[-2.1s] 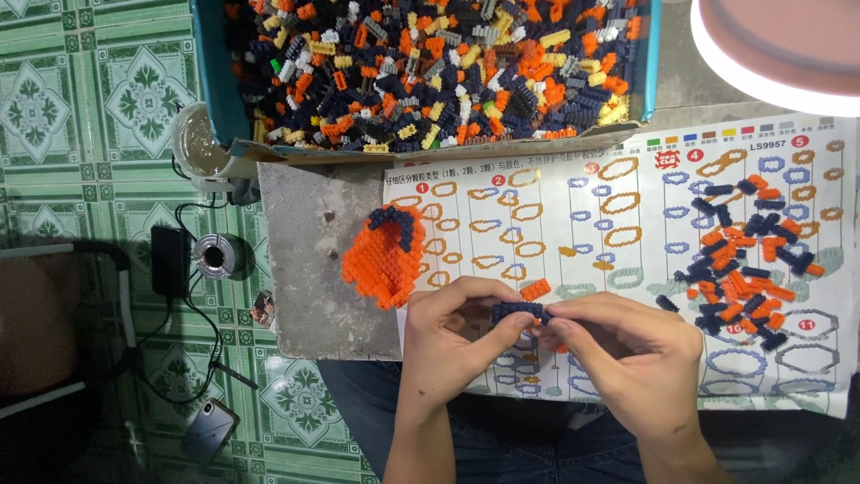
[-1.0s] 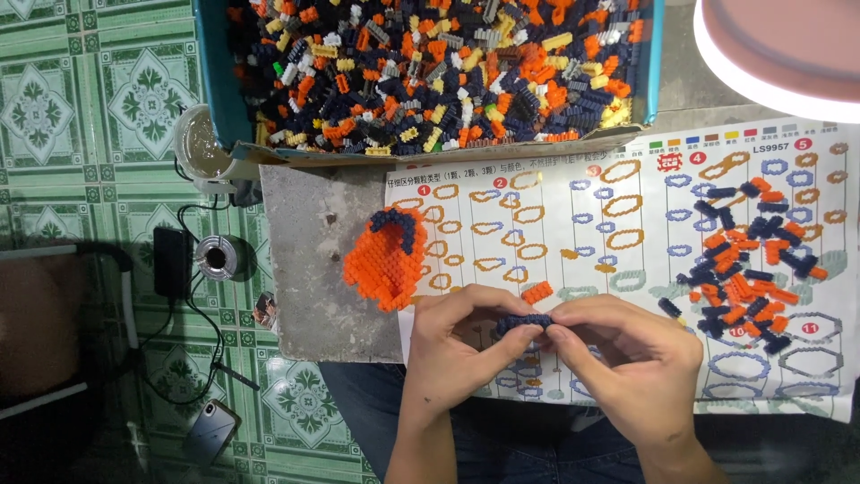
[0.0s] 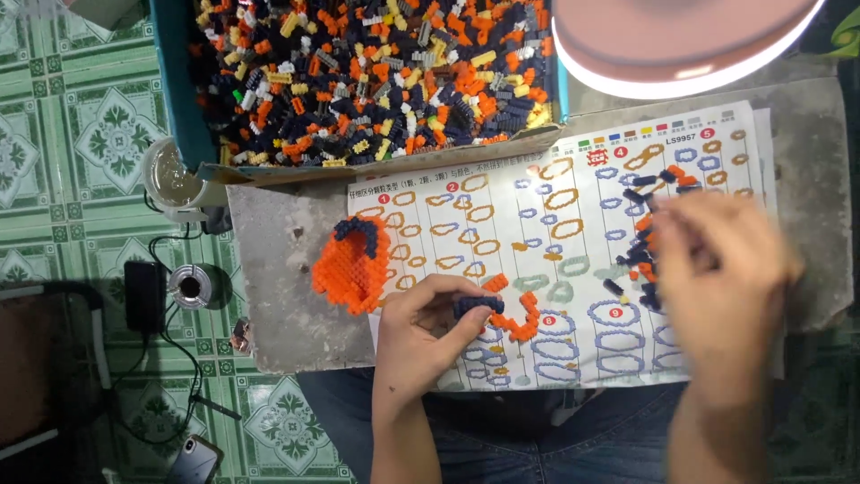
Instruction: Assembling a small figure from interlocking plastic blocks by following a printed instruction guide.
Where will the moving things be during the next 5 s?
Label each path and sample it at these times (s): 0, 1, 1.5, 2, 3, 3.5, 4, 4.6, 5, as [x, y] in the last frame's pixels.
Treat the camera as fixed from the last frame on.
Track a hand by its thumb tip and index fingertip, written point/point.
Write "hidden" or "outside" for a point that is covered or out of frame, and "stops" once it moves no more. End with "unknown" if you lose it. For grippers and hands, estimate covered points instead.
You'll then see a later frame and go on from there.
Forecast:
small navy block: hidden [517, 313] [499, 307] [498, 307] hidden hidden hidden hidden hidden
right hand: [663, 210]/[660, 207] [518, 322]/[515, 306] [509, 315]/[505, 303] [504, 313]/[503, 304] [621, 279]/[622, 259] [699, 257]/[703, 239] [740, 261]/[733, 243] [707, 306]/[711, 281] [704, 313]/[700, 290]

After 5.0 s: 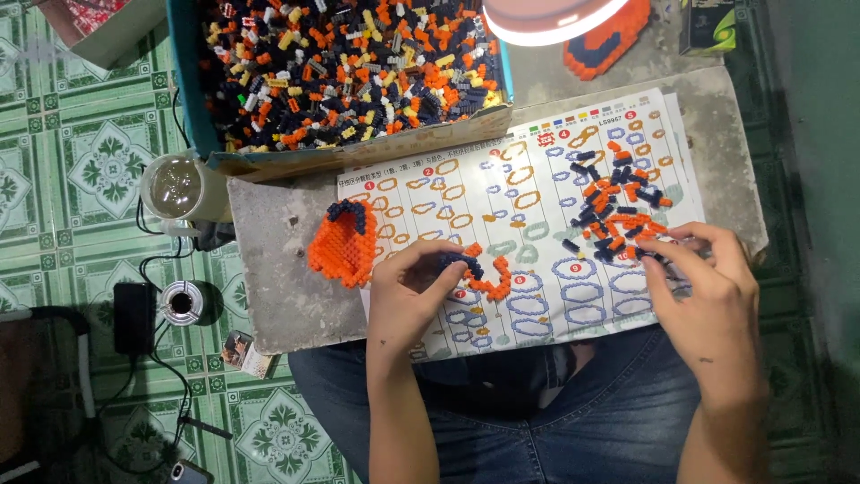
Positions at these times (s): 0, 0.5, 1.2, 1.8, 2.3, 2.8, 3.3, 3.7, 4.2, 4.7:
navy block arc: [460, 261] [455, 259] [459, 256] [457, 254] [457, 256] [455, 255] [454, 256] [453, 256] [458, 253] [491, 248]
small navy block: [642, 253] [640, 251] [601, 242] [517, 247] [475, 255] [470, 254] [468, 255] [467, 255] [469, 251] hidden
right hand: [651, 260]/[644, 239] [645, 259]/[645, 236] [611, 247]/[616, 235] [525, 258]/[523, 245] [482, 256]/[478, 251] [475, 256]/[471, 251] [476, 255]/[474, 248] [474, 253]/[471, 250] [474, 257]/[468, 243] [514, 259]/[510, 245]

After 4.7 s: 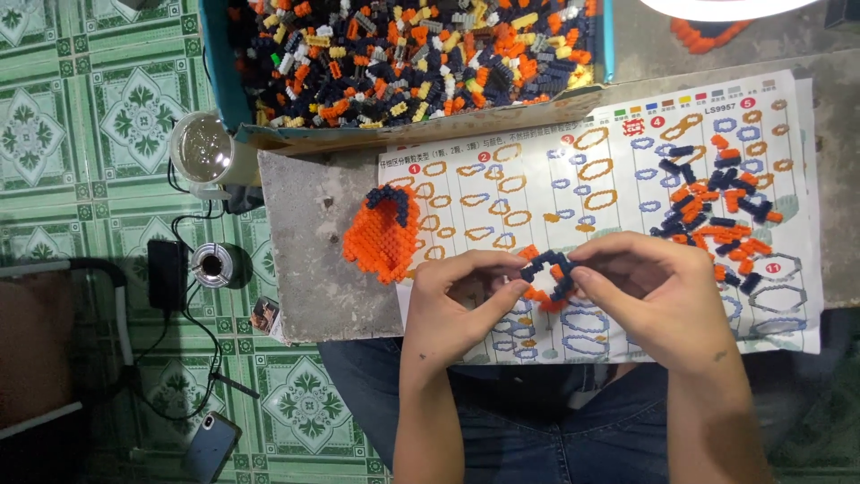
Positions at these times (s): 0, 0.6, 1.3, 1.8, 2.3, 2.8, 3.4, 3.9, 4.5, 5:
navy block arc: [552, 262] [555, 269] [648, 272] [616, 272] [589, 258] [585, 274] [580, 276] [582, 275] [564, 252] [564, 264]
left hand: [525, 282]/[526, 266] [532, 287]/[530, 270] [536, 266]/[516, 235] [547, 281]/[537, 258] [539, 280]/[537, 259] [553, 298]/[546, 280] [556, 298]/[549, 282] [558, 296]/[550, 282] [540, 288]/[527, 273] [544, 285]/[533, 284]
right hand: [577, 276]/[573, 259] [574, 279]/[576, 264] [663, 282]/[650, 253] [599, 290]/[617, 262] [570, 276]/[571, 249] [572, 291]/[571, 266] [566, 294]/[569, 264] [564, 294]/[571, 261] [587, 290]/[579, 252] [574, 306]/[584, 266]

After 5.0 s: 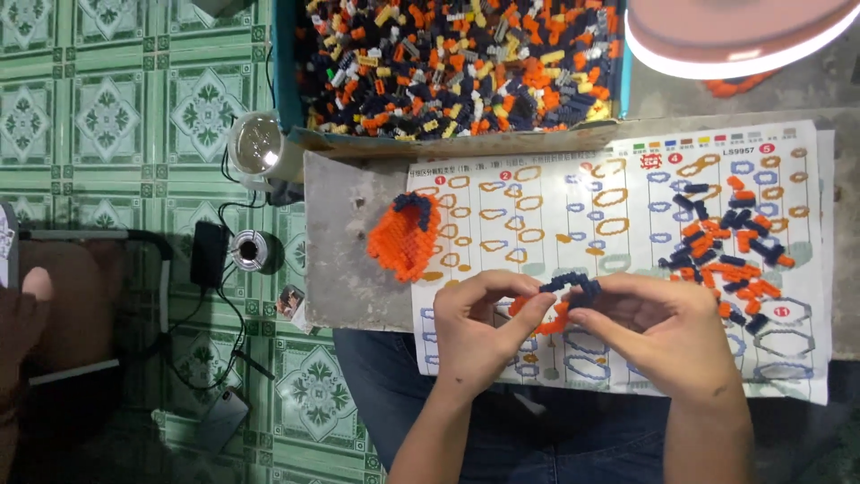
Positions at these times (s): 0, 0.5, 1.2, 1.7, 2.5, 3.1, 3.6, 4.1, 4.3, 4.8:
navy block arc: [571, 281] [587, 278] [585, 267] [588, 272] [600, 277] [602, 306] [603, 320] [602, 327] [594, 303] [559, 267]
orange block arc: [537, 313] [540, 305] [533, 299] [536, 303] [543, 303] [542, 342] [544, 361] [543, 365] [546, 341] [529, 298]
left hand: [548, 297]/[537, 294] [571, 311]/[558, 291] [565, 307]/[554, 293] [566, 307]/[559, 290] [576, 316]/[570, 297] [584, 361]/[570, 346] [586, 372]/[570, 343] [592, 382]/[572, 346] [578, 360]/[534, 295] [589, 315]/[554, 245]
right hand: [578, 324]/[593, 287] [582, 312]/[585, 285] [587, 309]/[595, 277] [580, 307]/[582, 281] [592, 313]/[593, 282] [592, 342]/[589, 315] [593, 365]/[591, 333] [592, 371]/[589, 335] [596, 348]/[603, 280] [601, 293]/[602, 258]

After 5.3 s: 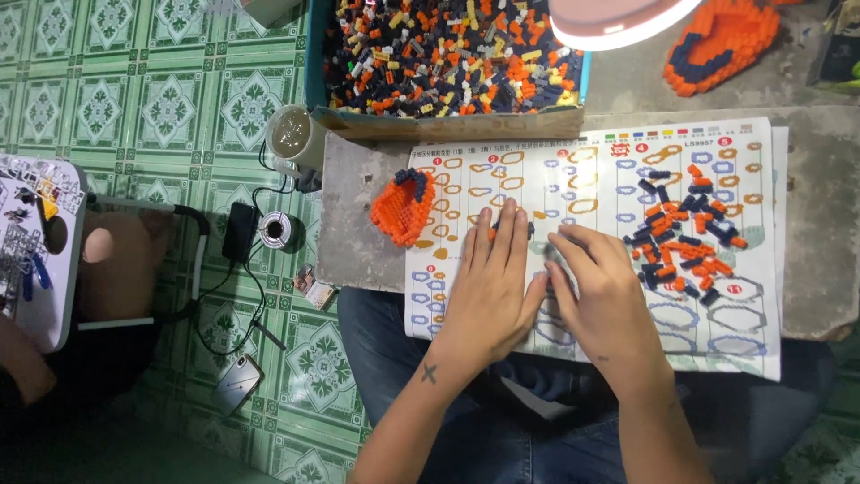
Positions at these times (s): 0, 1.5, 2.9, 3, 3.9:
navy block arc: [528, 229] [537, 255] [561, 297] [561, 297] [552, 297]
orange block arc: [492, 233] [500, 274] [516, 307] [516, 307] [509, 309]
hollow orange block shell with navy trim: [403, 206] [403, 226] [430, 223] stops
left hand: [542, 277]/[524, 215] [419, 257]/[371, 197] [418, 250]/[408, 205] [418, 251]/[406, 205] [416, 250]/[414, 213]
right hand: [546, 265]/[548, 236] [544, 264]/[549, 244] [575, 303]/[569, 283] [575, 304]/[568, 284] [567, 301]/[558, 283]

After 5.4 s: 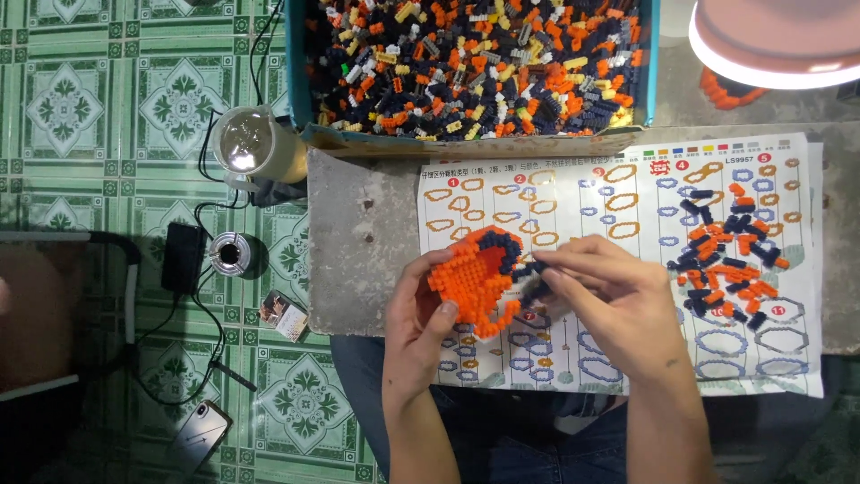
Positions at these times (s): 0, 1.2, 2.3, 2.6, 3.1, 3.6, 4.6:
navy block arc: [535, 277] [507, 272] [506, 279] [509, 284] stops
orange block arc: [493, 317] [471, 303] [466, 307] [467, 308] [466, 313] [463, 312] [464, 319]
hollow orange block shell with navy trim: [474, 272] [473, 279] [475, 284] [478, 286] [480, 289] [478, 290] [474, 299]
left hand: [453, 303]/[450, 259] [453, 299]/[456, 265] [459, 309]/[469, 279] [474, 316]/[470, 283] [469, 320]/[469, 297] [468, 317]/[463, 297] [464, 304]/[467, 281]
right hand: [547, 278]/[536, 252] [510, 263]/[506, 235] [509, 287]/[506, 264] [515, 291]/[514, 268] [521, 305]/[520, 277] [521, 306]/[520, 276] [522, 284]/[512, 265]

